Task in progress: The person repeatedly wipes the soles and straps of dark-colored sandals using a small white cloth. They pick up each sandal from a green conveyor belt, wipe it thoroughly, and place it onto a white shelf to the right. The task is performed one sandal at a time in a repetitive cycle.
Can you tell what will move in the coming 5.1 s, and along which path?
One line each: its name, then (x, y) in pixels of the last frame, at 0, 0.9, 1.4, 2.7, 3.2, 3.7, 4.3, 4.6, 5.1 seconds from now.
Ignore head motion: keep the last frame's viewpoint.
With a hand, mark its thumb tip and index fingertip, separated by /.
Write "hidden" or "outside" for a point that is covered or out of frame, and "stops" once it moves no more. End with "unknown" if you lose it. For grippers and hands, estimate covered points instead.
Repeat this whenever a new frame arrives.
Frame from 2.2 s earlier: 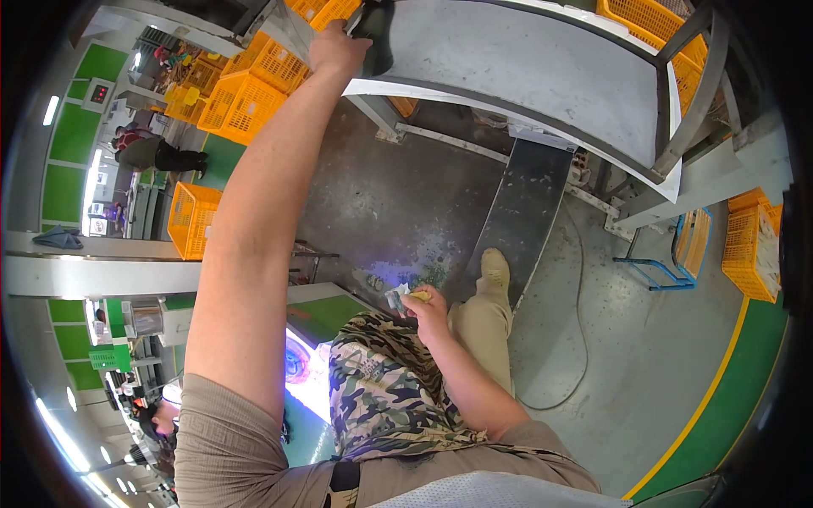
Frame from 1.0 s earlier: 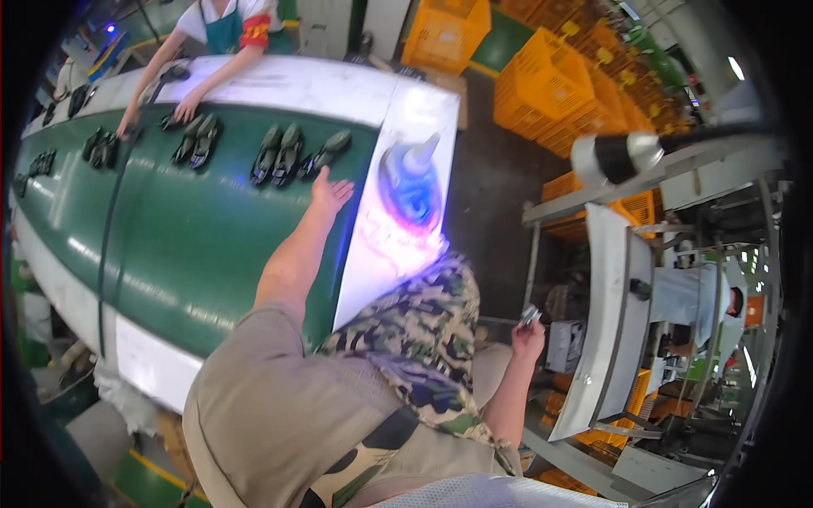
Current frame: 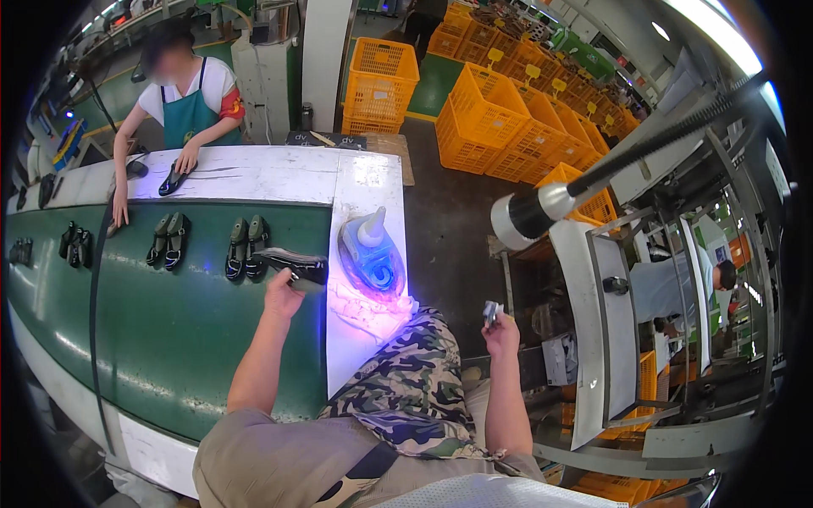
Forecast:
small brush with white cloth: (492, 312) (455, 294) (483, 309) (468, 328) (487, 331) (505, 341) (487, 349) stops
dark glossy sandal: (292, 264) (449, 348) (461, 329) (462, 326) (472, 314) (521, 312) (648, 286) (630, 312) (632, 313)
left hand: (290, 273)/(294, 259) (422, 315)/(436, 302) (425, 323)/(445, 297) (438, 325)/(446, 308) (444, 296)/(456, 286) (491, 324)/(497, 279) (631, 299)/(653, 262) (620, 312)/(626, 297) (365, 309)/(361, 295)
right hand: (500, 312)/(498, 313) (458, 296)/(466, 294) (485, 312)/(495, 308) (469, 336)/(482, 335) (486, 337)/(495, 340) (505, 346)/(509, 348) (488, 351)/(488, 353) stops

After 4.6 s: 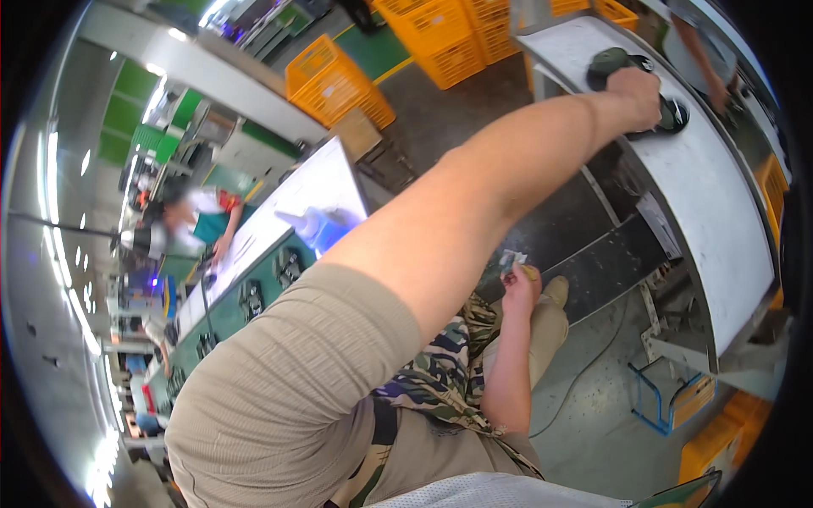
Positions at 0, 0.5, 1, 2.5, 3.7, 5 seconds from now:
small brush with white cloth: (513, 263) (526, 262) (547, 259) (476, 227) (320, 253) (341, 270)
dark glossy sandal: (663, 114) (665, 96) stops
dark glossy sandal: (292, 264) (292, 264) (292, 264) (287, 295) (319, 294) (343, 280)
left hand: (655, 123)/(650, 95) (359, 278)/(355, 268) (309, 264)/(338, 266) (284, 309)/(289, 291) (323, 280)/(303, 262) (329, 299)/(356, 272)
right hand: (518, 261)/(523, 263) (535, 261)/(532, 263) (552, 254)/(551, 256) (481, 223)/(483, 226) (321, 254)/(328, 245) (348, 275)/(354, 270)

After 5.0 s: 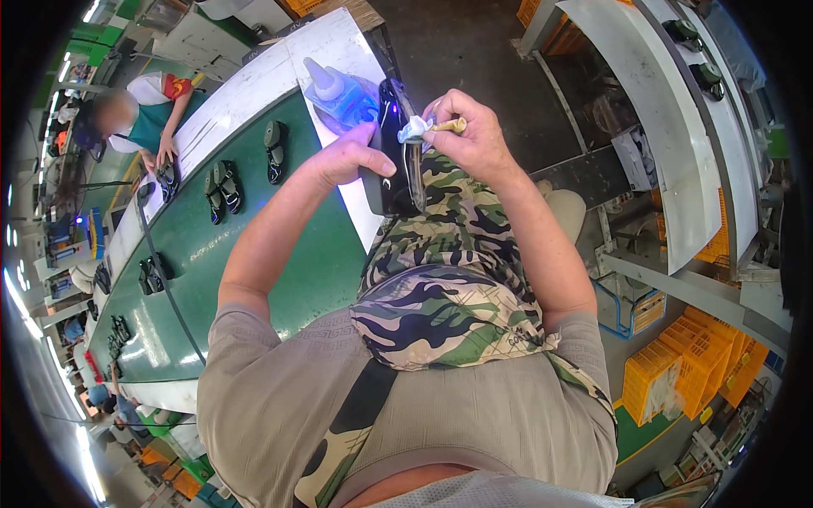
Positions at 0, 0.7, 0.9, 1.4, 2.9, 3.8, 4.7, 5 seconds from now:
small brush with white cloth: (420, 130) (470, 128) (480, 129) (531, 121) (535, 168) (573, 175) (430, 93) (408, 92)
dark glossy sandal: (398, 147) (405, 124) (411, 120) (498, 73) hidden (761, 118) stops
dark glossy sandal: (274, 151) (274, 151) (274, 151) (274, 151) (274, 151) (286, 145) (293, 147) (342, 157)
left hand: (388, 170)/(413, 139) (393, 124)/(404, 99) (404, 124)/(409, 96) (503, 113)/(495, 66) (325, 188)/(323, 188) (283, 138)/(294, 138) (334, 159)/(318, 132) (370, 157)/(350, 117)
right hand: (429, 137)/(445, 130) (475, 135)/(489, 134) (482, 137)/(495, 137) (538, 128)/(541, 130) (546, 167)/(540, 167) (581, 172)/(580, 174) (439, 93)/(446, 88) (415, 94)/(424, 89)

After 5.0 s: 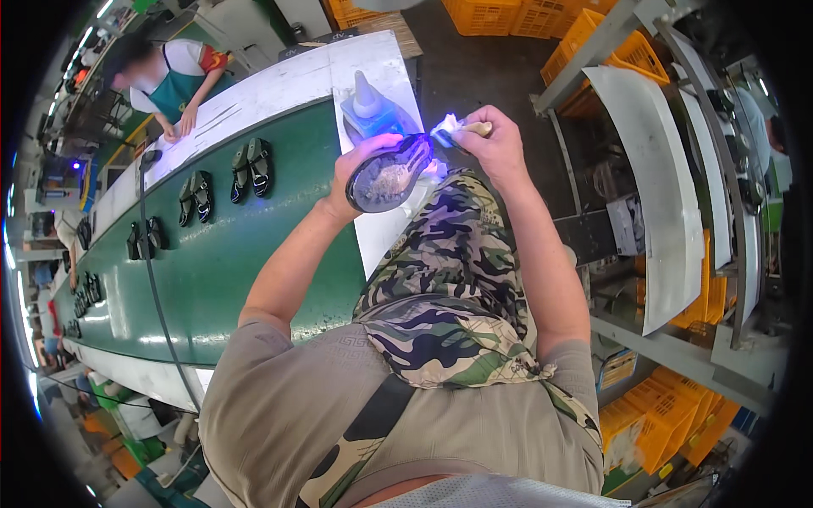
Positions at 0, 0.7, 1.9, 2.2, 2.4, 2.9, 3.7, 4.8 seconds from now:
small brush with white cloth: (451, 130) (465, 153) (446, 186) (472, 172) (486, 177) (539, 178) hidden (562, 229)
dark glossy sandal: (387, 174) (441, 190) (426, 170) (434, 163) (443, 162) (544, 150) (775, 245) hidden
left hand: (403, 181)/(396, 139) (421, 198)/(431, 167) (411, 178)/(429, 158) (404, 167)/(430, 143) (414, 168)/(427, 139) (502, 174)/(500, 135) (763, 266)/(768, 249) (298, 168)/(274, 160)
right hand: (457, 133)/(466, 130) (468, 155)/(478, 149) (458, 191)/(467, 184) (477, 182)/(489, 179) (487, 184)/(498, 183) (543, 183)/(547, 183) (561, 225)/(563, 226) (573, 226)/(570, 228)

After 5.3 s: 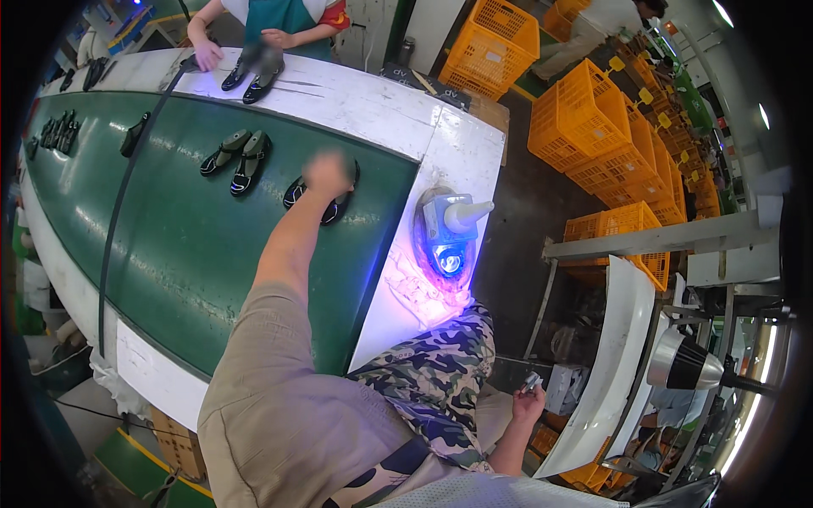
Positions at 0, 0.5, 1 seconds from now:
small brush with white cloth: (531, 382) (536, 357) (534, 340)
dark glossy sandal: (302, 187) (290, 205) (281, 235)
dark glossy sandal: (340, 196) (325, 222) (277, 268)
left hand: (349, 188)/(338, 155) (317, 224)/(322, 200) (284, 287)/(279, 262)
right hand: (540, 385)/(538, 384) (545, 359)/(542, 355) (543, 343)/(539, 341)

